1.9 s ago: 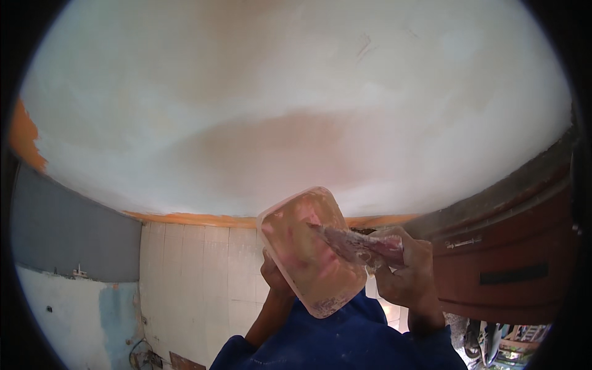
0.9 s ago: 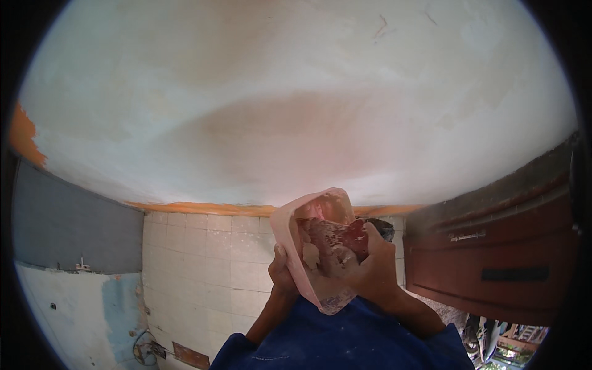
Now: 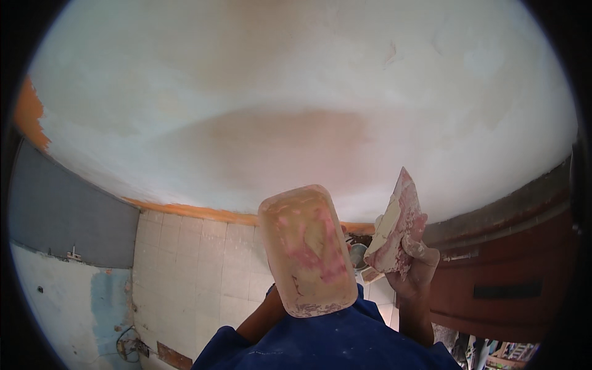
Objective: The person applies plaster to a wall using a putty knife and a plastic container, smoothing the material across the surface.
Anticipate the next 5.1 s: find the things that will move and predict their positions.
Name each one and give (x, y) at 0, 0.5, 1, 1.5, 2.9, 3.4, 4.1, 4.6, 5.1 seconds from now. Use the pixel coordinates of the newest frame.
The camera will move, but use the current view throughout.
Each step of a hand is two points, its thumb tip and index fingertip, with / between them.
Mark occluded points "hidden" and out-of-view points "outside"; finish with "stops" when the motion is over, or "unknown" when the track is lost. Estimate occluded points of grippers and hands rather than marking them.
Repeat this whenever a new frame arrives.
red putty knife: (398, 227) (410, 210) (259, 340) outside hidden hidden hidden hidden hidden
pink plastic container: (307, 251) (292, 266) (228, 288) (198, 304) (227, 222) (257, 228) (305, 202) (298, 207) (282, 215)
left hand: (311, 235)/(332, 224) (251, 265)/(281, 251) (215, 304)/(232, 284) (183, 310)/(200, 300) (203, 231)/(221, 224) (249, 261)/(252, 251) (299, 232)/(295, 200) (295, 236)/(290, 208) (282, 245)/(273, 216)
right hand: (409, 241)/(395, 215) (419, 235)/(418, 217) (273, 359)/(279, 350) outside unknown

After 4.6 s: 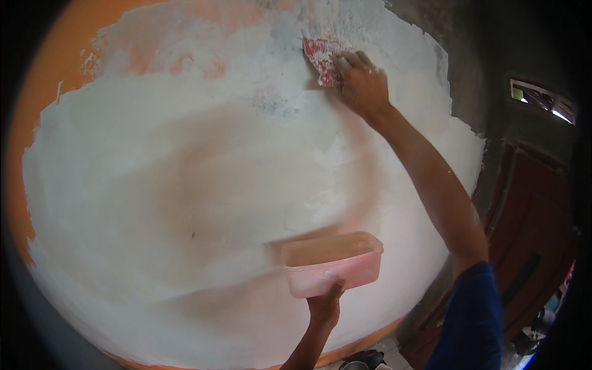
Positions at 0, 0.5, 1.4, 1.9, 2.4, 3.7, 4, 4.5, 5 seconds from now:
red putty knife: (326, 59) (377, 6) (350, 9) (325, 54) (360, 5) (322, 51) (351, 25) (353, 25) (373, 17)
pink plastic container: (332, 264) (326, 270) (330, 260) (324, 265) (328, 270) (322, 278) (328, 279) (322, 274) (316, 275)
left hand: (342, 280)/(327, 270) (338, 287)/(320, 278) (344, 277)/(325, 265) (335, 283)/(320, 273) (338, 287)/(320, 275) (334, 297)/(316, 285) (339, 297)/(322, 286) (335, 293)/(316, 283) (330, 296)/(311, 285)
right hand: (339, 80)/(337, 59) outside/(384, 4) (361, 18)/(364, 16) (343, 68)/(341, 58) (369, 18)/(369, 16) (352, 73)/(345, 66) (375, 39)/(366, 35) (358, 30)/(361, 34) (383, 19)/(390, 19)

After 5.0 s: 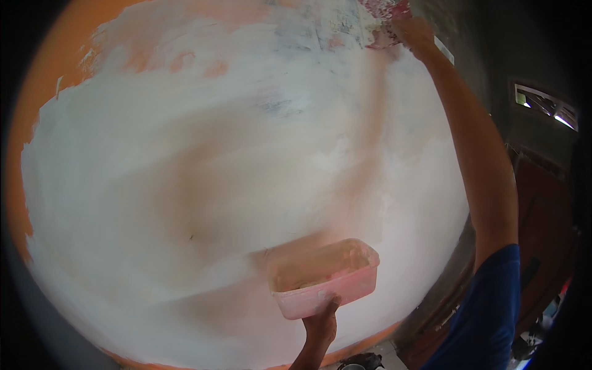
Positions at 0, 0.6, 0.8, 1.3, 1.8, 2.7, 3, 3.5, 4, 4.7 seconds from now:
red putty knife: (385, 18) (338, 25) (337, 42) (352, 3) (361, 18) (370, 27) (337, 7) (359, 5) (334, 75) (350, 44)
pink plastic container: (325, 277) (320, 289) (321, 286) (328, 288) (324, 287) (322, 292) (311, 292) (325, 287) (327, 281) (322, 287)
left hand: (338, 300)/(319, 288) (332, 307)/(313, 295) (332, 308)/(314, 296) (339, 309)/(321, 298) (336, 305)/(316, 292) (335, 312)/(317, 300) (325, 312)/(305, 300) (337, 307)/(317, 296) (338, 305)/(320, 291) (336, 308)/(316, 295)
right hand: (395, 22)/(402, 21) (343, 57)/(344, 52) (350, 73)/(349, 66) (369, 18)/(369, 15) (388, 31)/(380, 22) (387, 37)/(383, 31) (361, 20)/(357, 14) (374, 21)/(364, 5) (361, 92)/(352, 84) (374, 38)/(366, 31)

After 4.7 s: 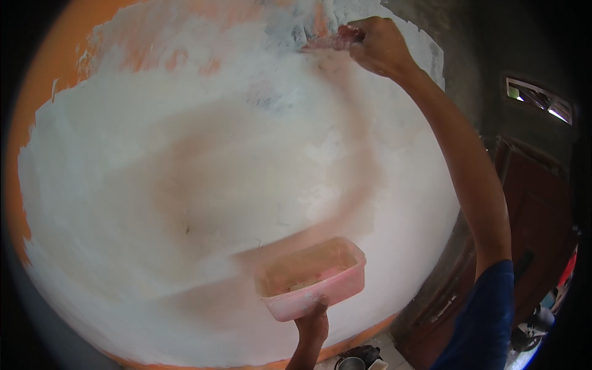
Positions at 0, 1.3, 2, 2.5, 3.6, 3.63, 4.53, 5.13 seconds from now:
red putty knife: (333, 41) (361, 80) (323, 18) (315, 12) (303, 15) (291, 31) (281, 72) (298, 112)
pink plastic container: (311, 278) (313, 286) (317, 289) (308, 295) (298, 294) (297, 295) (290, 294) (286, 301)
left hand: (325, 299)/(305, 287) (327, 306)/(308, 294) (329, 311)/(311, 298) (322, 317)/(303, 305) (312, 315)/(292, 303) (311, 316)/(291, 304) (302, 315)/(281, 304) (300, 323)/(278, 308)
right hand: (357, 34)/(349, 28) (363, 88)/(347, 74) (344, 49)/(338, 41) (327, 27)/(321, 22) (309, 36)/(310, 34) (304, 49)/(306, 46) (294, 75)/(285, 63) (331, 114)/(322, 120)

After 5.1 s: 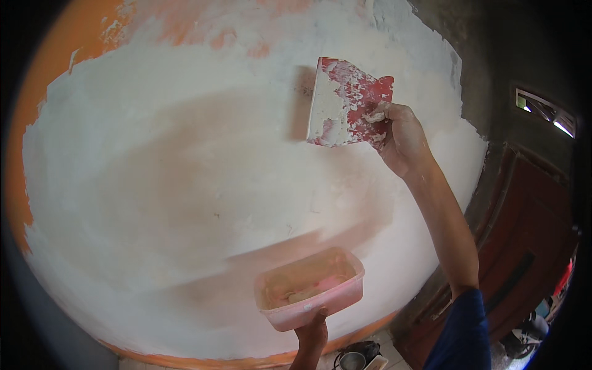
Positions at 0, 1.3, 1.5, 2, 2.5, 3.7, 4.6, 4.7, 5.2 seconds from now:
red putty knife: (348, 104) (336, 103) (346, 82) (295, 91) (361, 90) (356, 44) (305, 128) (301, 164) (293, 157)
pink plastic container: (310, 288) (303, 287) (298, 284) (291, 285) (296, 287) (286, 296) (283, 280) (280, 281) (278, 284)
left hand: (324, 309)/(301, 294) (317, 307)/(301, 295) (311, 308)/(295, 296) (307, 308)/(290, 298) (309, 310)/(296, 301) (300, 318)/(283, 310) (293, 303)/(276, 288) (291, 303)/(273, 289) (290, 306)/(272, 294)
right hand: (377, 109)/(370, 113) (368, 123)/(356, 111) (385, 93)/(381, 98) (314, 130)/(309, 109) (381, 113)/(386, 111) (361, 45)/(358, 34) (337, 152)/(324, 141) (338, 171)/(323, 162) (328, 169)/(314, 157)

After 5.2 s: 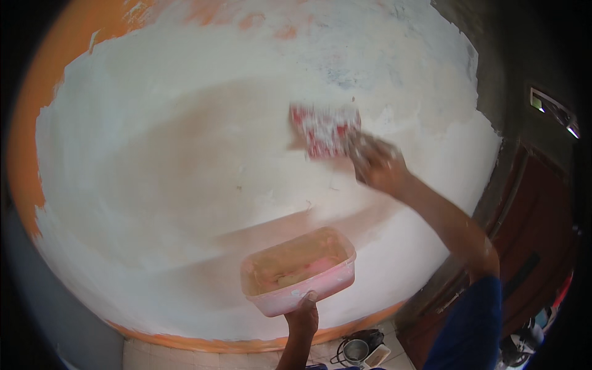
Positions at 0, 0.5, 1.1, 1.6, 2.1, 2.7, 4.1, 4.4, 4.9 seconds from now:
red putty knife: (325, 130) (345, 151) (370, 99) (376, 93) (413, 76) (366, 78) (436, 36) (377, 108) (355, 109)
pink plastic container: (299, 271) (306, 271) (300, 271) (315, 291) (322, 312) (294, 285) (313, 285) (322, 282) (309, 283)
left hand: (312, 295)/(292, 282) (318, 294)/(299, 280) (311, 296)/(293, 282) (325, 312)/(309, 301) (333, 332)/(315, 321) (301, 307)/(287, 294) (321, 307)/(302, 293) (332, 308)/(311, 294) (318, 307)/(302, 293)
right hand: (361, 146)/(349, 131) (380, 162)/(368, 153) (393, 95)/(392, 93) (393, 82)/(401, 71) (448, 95)/(450, 89) (392, 86)/(395, 82) (447, 50)/(452, 44) (395, 139)/(395, 132) (370, 148)/(359, 122)

